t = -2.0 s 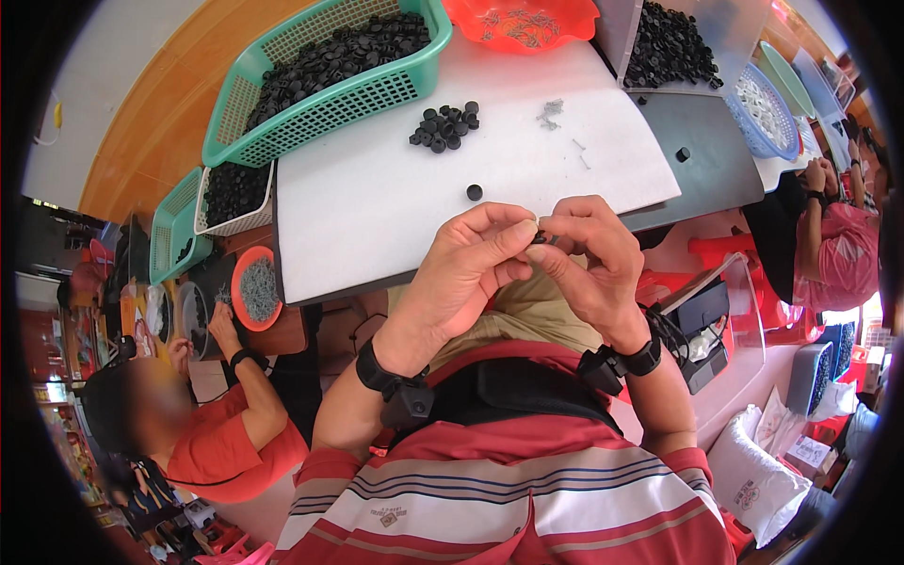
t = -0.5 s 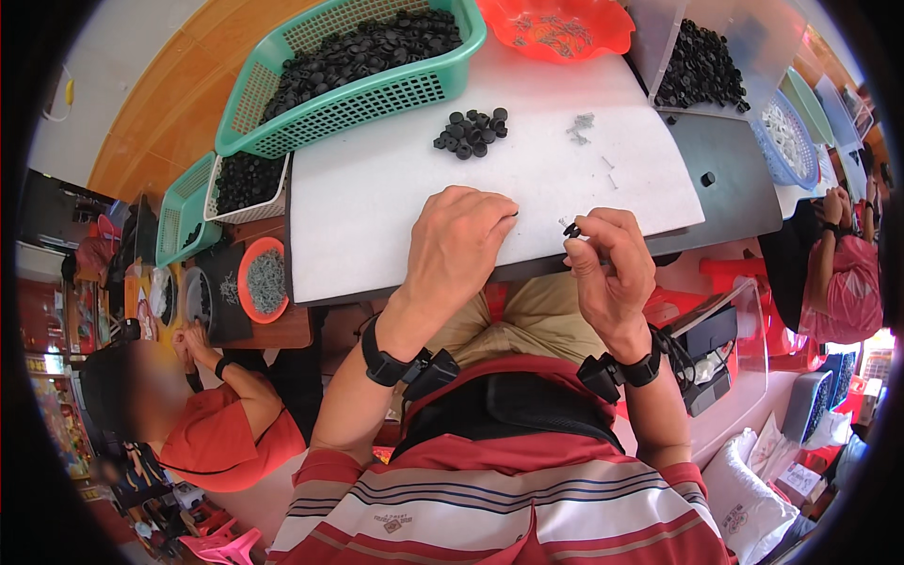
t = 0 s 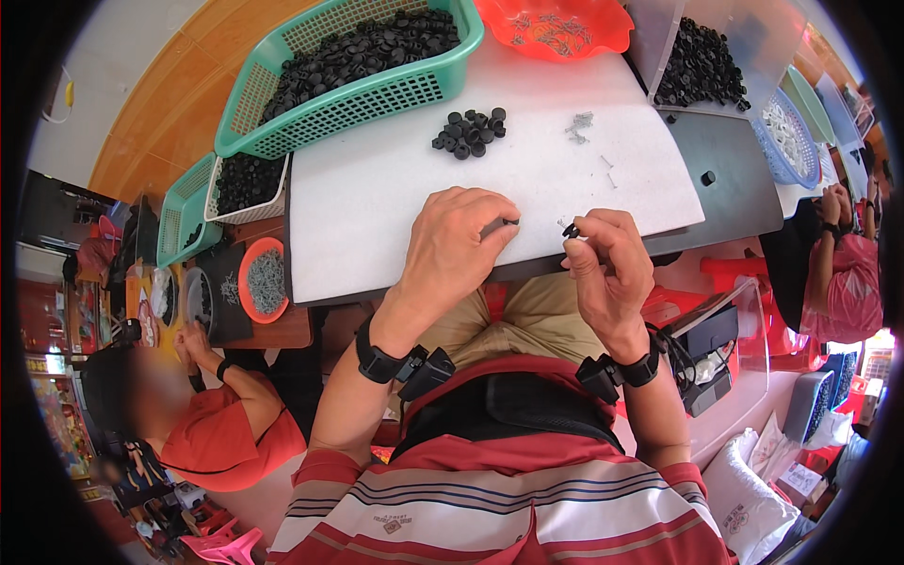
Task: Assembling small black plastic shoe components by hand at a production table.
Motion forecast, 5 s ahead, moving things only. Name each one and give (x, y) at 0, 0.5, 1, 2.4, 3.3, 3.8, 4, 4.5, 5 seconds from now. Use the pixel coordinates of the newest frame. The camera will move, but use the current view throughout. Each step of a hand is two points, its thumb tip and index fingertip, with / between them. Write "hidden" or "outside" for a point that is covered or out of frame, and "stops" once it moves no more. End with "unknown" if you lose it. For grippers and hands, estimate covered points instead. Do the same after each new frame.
black round plastic cap: (510, 222) (518, 219) (512, 209) (527, 216) (532, 220) (540, 226) (542, 227) (542, 230) (535, 222)
small black plastic insert with metal pin: (571, 230) (567, 229) (551, 225) (535, 223) hidden hidden hidden hidden hidden
left hand: (508, 230)/(510, 214) (515, 236)/(522, 215) (495, 212)/(508, 195) (507, 218)/(523, 204) (514, 223)/(529, 212) (521, 229)/(535, 216) (526, 231)/(538, 219) (526, 233)/(536, 219) (525, 231)/(530, 214)
right hand: (563, 243)/(577, 223) (560, 243)/(574, 222) (545, 239)/(559, 218) (529, 241)/(540, 220) (536, 236)/(546, 218) (538, 239)/(548, 223) (538, 240)/(550, 225) (541, 246)/(555, 229) (616, 188)/(620, 183)

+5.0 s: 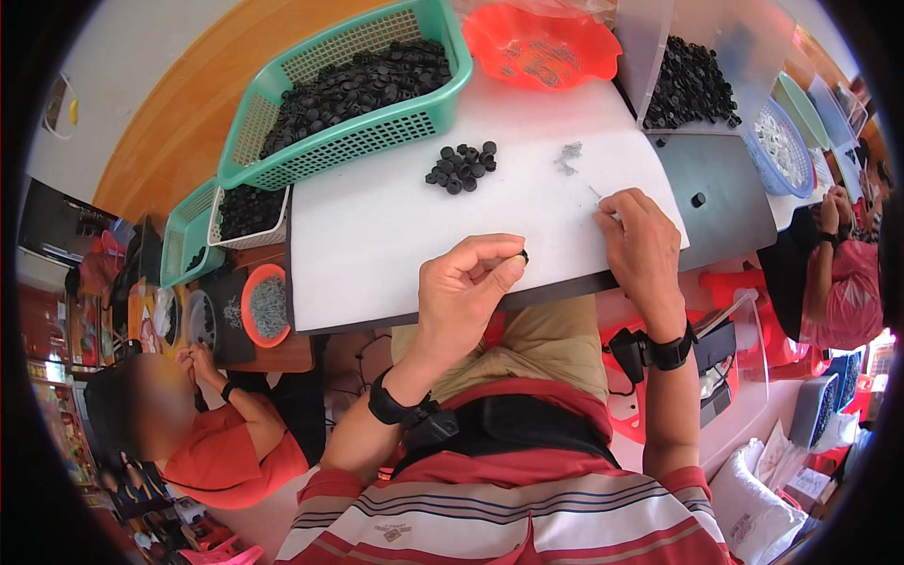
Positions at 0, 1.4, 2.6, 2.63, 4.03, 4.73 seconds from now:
small metal pin: (595, 192) hidden (586, 247) (588, 247) hidden hidden
left hand: (515, 263)/(520, 246) (564, 271)/(568, 259) (403, 113)/(375, 85) (398, 112)/(371, 87) (305, 132)/(309, 126) (387, 100)/(386, 87)
right hand: (605, 216)/(610, 211) (574, 277)/(582, 265) (589, 248)/(592, 249) (590, 248)/(593, 249) (601, 244)/(600, 248) (601, 248)/(599, 248)

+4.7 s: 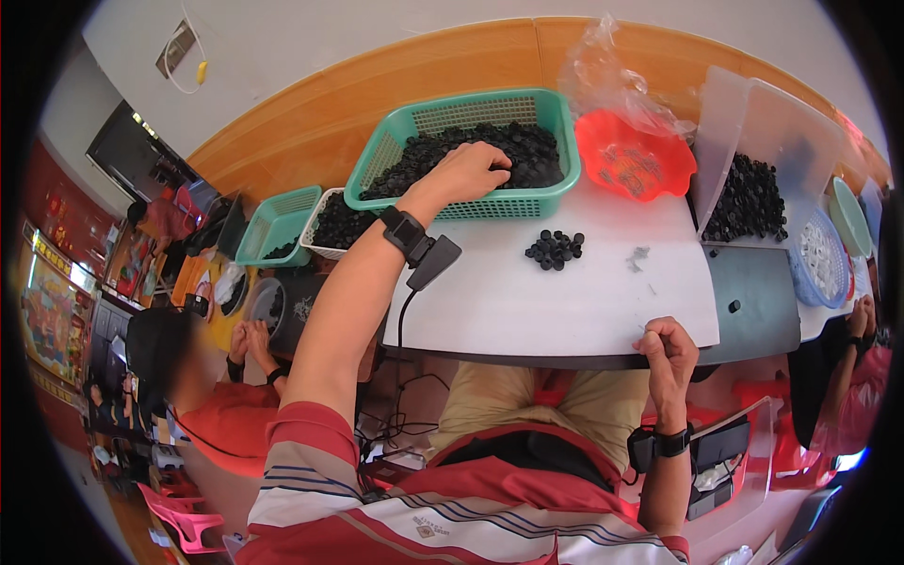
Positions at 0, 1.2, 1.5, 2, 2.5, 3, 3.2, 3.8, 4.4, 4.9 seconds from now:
small metal pin: hidden hidden hidden (642, 329) (617, 330) (613, 338) (612, 339) hidden hidden hidden
small black plastic insert: hidden hidden hidden (596, 275) (608, 324) (608, 334) stops
left hand: (505, 177)/(504, 164) (568, 257)/(575, 245) (571, 258)/(576, 251) (589, 283)/(592, 274) (603, 333)/(606, 305) (600, 340)/(612, 319) (597, 342)/(611, 321) (598, 348)/(612, 326) (603, 348)/(609, 330) (599, 332)/(610, 321)
right hand: (647, 334)/(645, 334) (646, 335)/(644, 335) (646, 334)/(644, 334) (646, 334)/(644, 333) (622, 339)/(625, 334) (619, 343)/(623, 340) (618, 345)/(622, 340) (615, 350)/(619, 343) (614, 353)/(615, 340) (611, 345)/(616, 331)

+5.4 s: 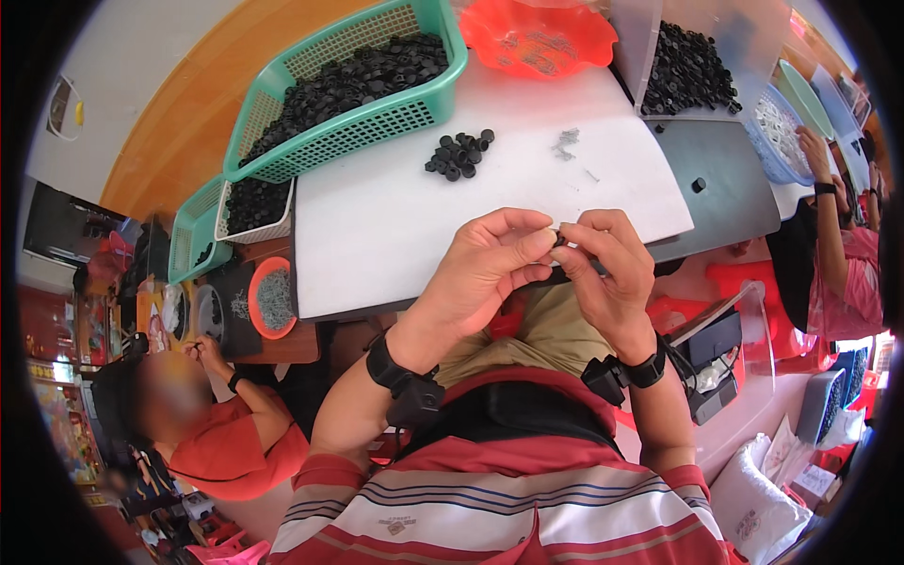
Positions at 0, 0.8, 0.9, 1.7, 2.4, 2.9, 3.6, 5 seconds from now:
small metal pin: hidden (563, 219) (563, 219) (562, 220) (537, 219) hidden hidden hidden
small black plastic insert: (559, 239) (571, 224) (572, 224) (571, 225) (545, 222) (531, 222) (538, 227) hidden
black round plastic cap: hidden hidden hidden (514, 202) (511, 209) (518, 216) (529, 223) (542, 232)
left hand: (537, 233)/(546, 221) (471, 187)/(465, 174) (471, 186)/(465, 174) (515, 216)/(515, 201) (492, 206)/(502, 194) (501, 211)/(512, 200) (510, 221)/(521, 212) (527, 233)/(538, 223)
right hand: (554, 249)/(564, 228) (565, 236)/(578, 217) (566, 236)/(578, 218) (567, 237)/(576, 218) (540, 235)/(553, 215) (532, 235)/(541, 215) (533, 239)/(539, 215) (546, 241)/(555, 223)

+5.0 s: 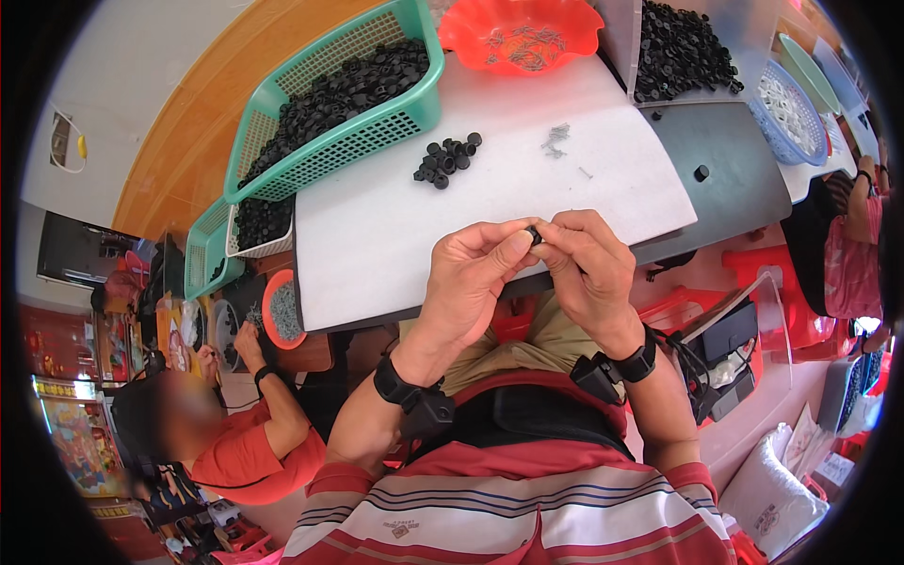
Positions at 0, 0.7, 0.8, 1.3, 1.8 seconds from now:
black round plastic cap: (533, 236) (531, 234) (527, 237) (519, 233) (512, 229)
left hand: (517, 238)/(528, 226) (520, 243)/(526, 224) (520, 243)/(522, 226) (524, 244)/(519, 229) (512, 237)/(505, 218)
right hand: (538, 245)/(543, 226) (529, 249)/(532, 215) (527, 252)/(526, 215) (531, 257)/(526, 232) (529, 261)/(526, 224)

